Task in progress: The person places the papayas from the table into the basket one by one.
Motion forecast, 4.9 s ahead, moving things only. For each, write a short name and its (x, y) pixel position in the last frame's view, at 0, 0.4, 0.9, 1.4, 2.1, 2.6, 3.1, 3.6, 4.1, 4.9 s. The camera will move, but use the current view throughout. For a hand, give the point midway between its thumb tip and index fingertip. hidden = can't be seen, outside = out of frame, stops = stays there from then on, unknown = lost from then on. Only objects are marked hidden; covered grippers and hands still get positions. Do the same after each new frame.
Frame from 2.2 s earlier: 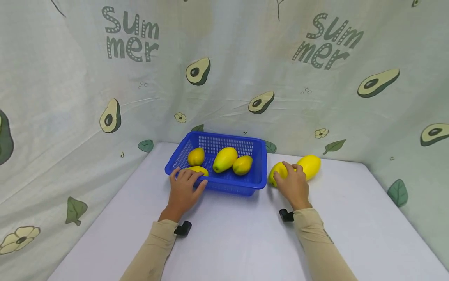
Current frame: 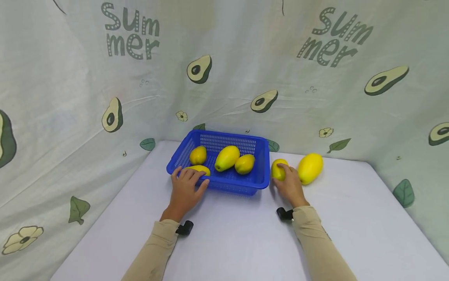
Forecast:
yellow papaya with green tip: (279, 169) (280, 170) (281, 169) (283, 167) (288, 163) (291, 159) (291, 155) (288, 152) (286, 149) (272, 135)
right hand: (279, 173) (281, 172) (287, 168) (291, 166) (301, 161) (304, 157) (305, 153) (302, 150) (301, 147) (285, 132)

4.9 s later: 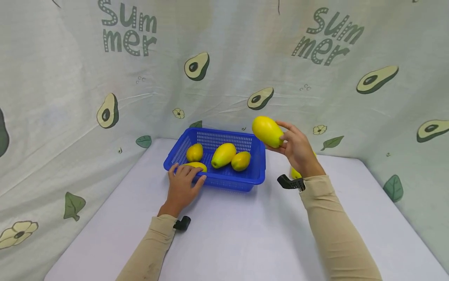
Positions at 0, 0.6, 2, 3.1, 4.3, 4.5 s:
yellow papaya with green tip: (268, 132) (250, 136) (227, 149) (227, 165) stops
right hand: (281, 128) (261, 132) (232, 144) (248, 142) (284, 143) (292, 143)

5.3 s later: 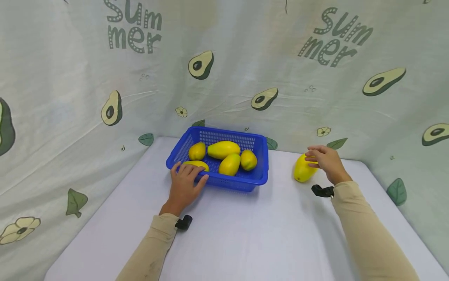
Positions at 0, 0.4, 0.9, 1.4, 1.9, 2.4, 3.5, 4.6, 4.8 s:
large yellow papaya: (305, 168) (305, 168) (305, 168) (306, 167) (307, 167) (307, 166) (312, 168) (308, 159) (307, 157)
right hand: (312, 149) (327, 153) (325, 160) (321, 160) (319, 162) (316, 162) (324, 164) (316, 154) (315, 151)

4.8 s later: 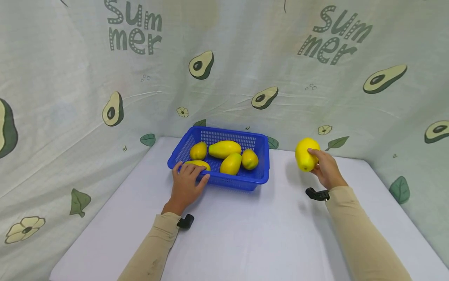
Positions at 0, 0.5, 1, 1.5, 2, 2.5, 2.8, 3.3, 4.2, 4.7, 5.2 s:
large yellow papaya: (307, 155) (305, 150) (303, 144) (299, 136) (291, 127) (276, 128) (271, 129) (263, 129) (254, 130) (240, 157) (241, 168)
right hand: (316, 149) (314, 145) (311, 137) (306, 129) (297, 119) (281, 121) (275, 123) (268, 122) (258, 125) (254, 129) (258, 132)

